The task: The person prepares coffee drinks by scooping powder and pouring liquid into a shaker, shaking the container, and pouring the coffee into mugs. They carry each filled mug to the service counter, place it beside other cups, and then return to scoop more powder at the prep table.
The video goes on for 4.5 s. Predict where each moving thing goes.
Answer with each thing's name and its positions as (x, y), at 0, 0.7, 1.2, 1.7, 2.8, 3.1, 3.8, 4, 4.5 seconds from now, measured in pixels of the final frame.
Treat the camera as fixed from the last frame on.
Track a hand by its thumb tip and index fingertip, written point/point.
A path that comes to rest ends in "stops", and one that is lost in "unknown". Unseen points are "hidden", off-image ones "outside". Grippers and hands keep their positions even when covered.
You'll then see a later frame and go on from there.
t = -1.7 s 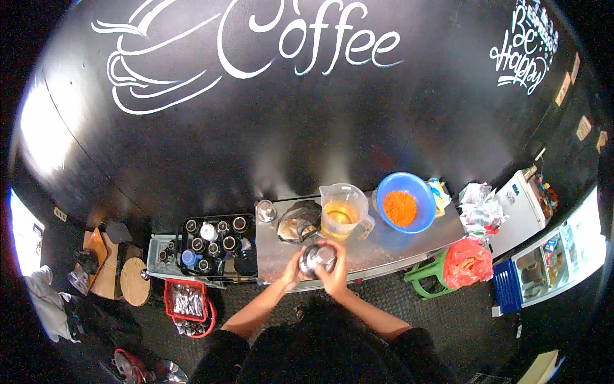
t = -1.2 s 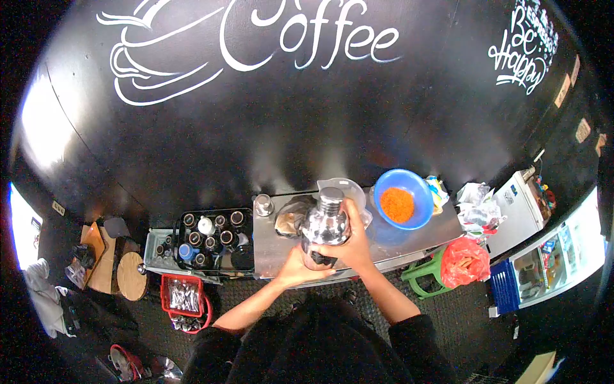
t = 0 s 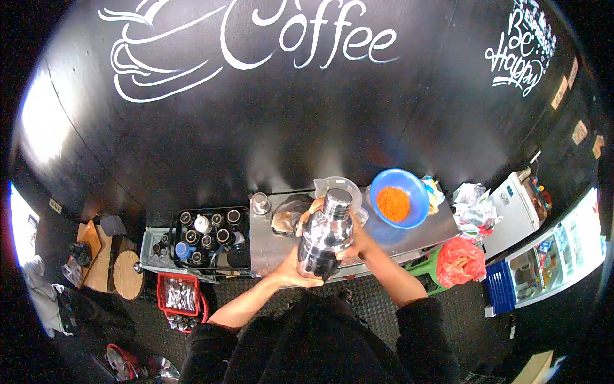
steel shaker cup: (319, 257) (300, 224) (304, 224) (301, 225) (308, 240) (304, 228) (308, 234) (318, 241) (302, 223)
domed steel shaker lid: (332, 219) (310, 185) (312, 187) (309, 189) (318, 197) (305, 176) (311, 180) (313, 179) (334, 170)
left hand: (319, 283)/(325, 242) (314, 241)/(296, 216) (316, 243)/(299, 217) (314, 244)/(298, 215) (317, 248)/(313, 214) (315, 224)/(307, 209) (318, 240)/(310, 209) (321, 254)/(319, 214) (316, 251)/(302, 203)
right hand: (334, 259)/(316, 206) (299, 211)/(315, 175) (303, 208)/(311, 175) (302, 215)/(303, 179) (318, 231)/(309, 187) (310, 201)/(315, 169) (314, 208)/(302, 174) (323, 202)/(299, 172) (333, 179)/(328, 162)

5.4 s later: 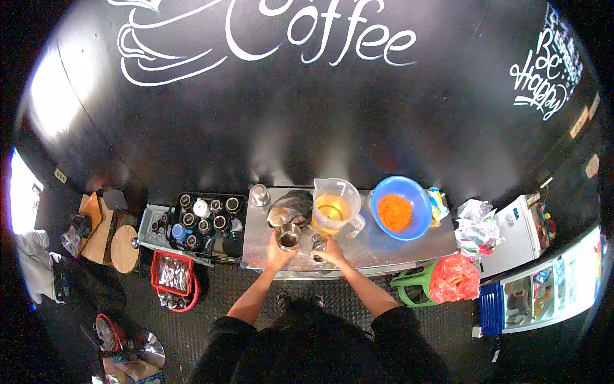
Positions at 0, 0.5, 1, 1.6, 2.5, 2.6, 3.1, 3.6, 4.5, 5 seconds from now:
steel shaker cup: (288, 237) (289, 240) (293, 239) (293, 239) (293, 239) (293, 239) (293, 239) (293, 239) (288, 233) (294, 217)
black mug with white interior: (233, 246) (233, 246) (233, 246) (233, 246) (215, 242) (206, 236) (258, 232) (288, 224) (257, 224) (257, 224)
left hand: (299, 250)/(280, 228) (299, 255)/(275, 229) (233, 240)/(222, 227) (190, 250)/(190, 238) (184, 228)/(184, 224) (182, 220)/(184, 217) (209, 208)/(219, 208) (257, 216)/(261, 219) (233, 226)/(237, 234) (229, 228)/(234, 237)
right hand: (310, 252)/(326, 237) (308, 248)/(313, 228) (245, 236)/(243, 217) (225, 272)/(219, 252) (197, 254)/(202, 227) (186, 249)/(192, 217) (248, 213)/(248, 212) (281, 205)/(277, 217) (283, 251)/(289, 215) (282, 233)/(296, 199)

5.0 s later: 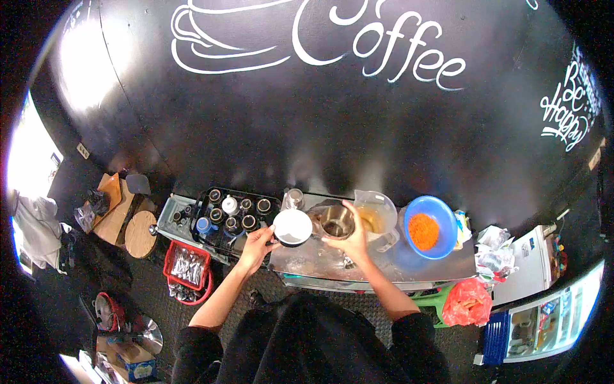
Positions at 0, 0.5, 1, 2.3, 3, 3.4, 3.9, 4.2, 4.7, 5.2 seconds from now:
steel shaker cup: (337, 224) (345, 216) (348, 220) (351, 217) (360, 216) (362, 213) (365, 201) (366, 199) (361, 204) (342, 233)
black mug with white interior: (293, 228) (317, 236) (318, 236) (321, 233) (324, 234) (327, 235) (327, 234) (326, 232) (323, 235) (304, 236)
left hand: (271, 227)/(274, 237) (293, 234)/(295, 244) (296, 235)/(298, 244) (297, 229)/(303, 235) (297, 234)/(306, 237) (303, 235)/(310, 239) (300, 232)/(309, 235) (302, 231)/(310, 235) (299, 236)/(307, 238) (279, 238)/(286, 243)
right hand: (325, 238)/(343, 206) (347, 237)/(342, 193) (353, 242)/(339, 201) (352, 238)/(336, 198) (355, 240)/(335, 204) (356, 237)/(334, 207) (343, 233)/(327, 216) (346, 235)/(324, 223) (358, 227)/(366, 181) (333, 248)/(351, 219)

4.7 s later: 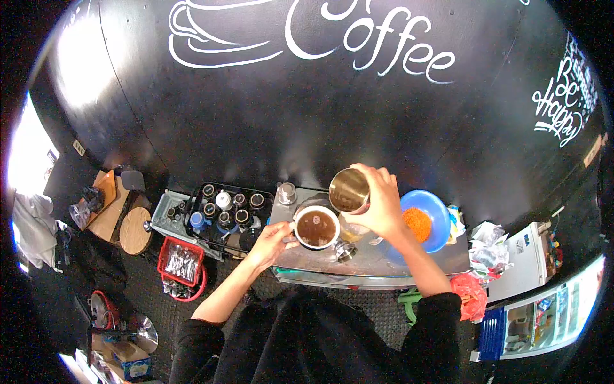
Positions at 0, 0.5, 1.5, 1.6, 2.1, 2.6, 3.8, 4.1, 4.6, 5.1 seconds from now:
steel shaker cup: (351, 193) (334, 225) (330, 241) (330, 241) (330, 241) (330, 241) hidden hidden hidden hidden
black mug with white interior: (316, 228) (297, 229) (309, 229) (311, 231) (276, 258) (171, 313) hidden hidden hidden hidden
left hand: (290, 225)/(298, 227) (270, 227)/(277, 232) (282, 230)/(289, 233) (283, 231)/(291, 235) (248, 260)/(256, 268) (155, 319)/(163, 325) unknown
right hand: (349, 215)/(355, 168) (324, 239)/(342, 210) (330, 253)/(336, 202) (325, 259)/(325, 209) (293, 282)/(284, 235) (193, 333)/(167, 290) unknown

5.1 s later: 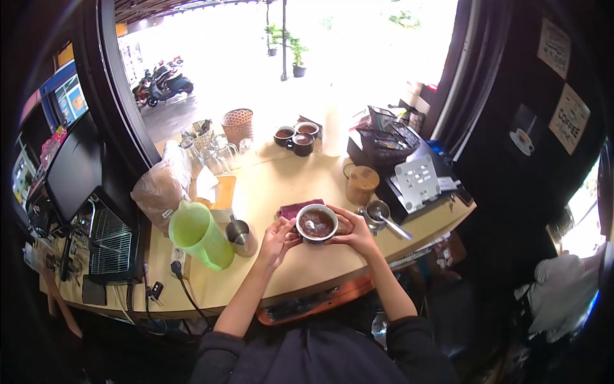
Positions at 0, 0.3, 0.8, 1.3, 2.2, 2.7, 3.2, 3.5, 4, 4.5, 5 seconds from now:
black mug with white interior: (316, 223) (309, 196) (306, 182) (307, 180) (293, 163) (278, 151) (273, 147) stops
left hand: (292, 220)/(289, 227) (288, 194)/(285, 198) (285, 179)/(286, 182) (282, 182)/(285, 178) (286, 186)/(277, 178) (285, 188)/(275, 178) (285, 189)/(276, 179) (286, 189)/(277, 179) (286, 188)/(279, 175) (305, 230)/(311, 217) (332, 349)/(342, 346)
right hand: (328, 240)/(327, 207) (323, 210)/(320, 182) (314, 195)/(315, 170) (312, 191)/(316, 167) (289, 174)/(302, 152) (274, 161)/(291, 143) (268, 157)/(287, 139) (267, 157)/(286, 137) (297, 184)/(306, 167) (325, 252)/(335, 241) (332, 370)/(340, 369)

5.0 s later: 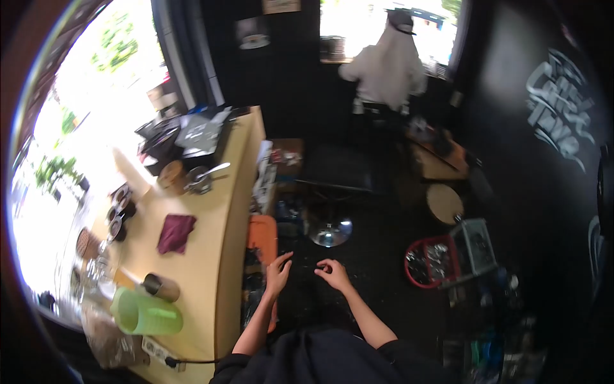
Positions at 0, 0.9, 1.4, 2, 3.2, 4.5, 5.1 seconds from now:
left hand: (290, 263)/(291, 254) (374, 333)/(372, 331) (437, 325)/(438, 322) (493, 354)/(487, 355) (523, 361)/(527, 350) (528, 337)/(530, 336) (532, 337)/(532, 336)
right hand: (315, 272)/(319, 265) outside outside outside unknown

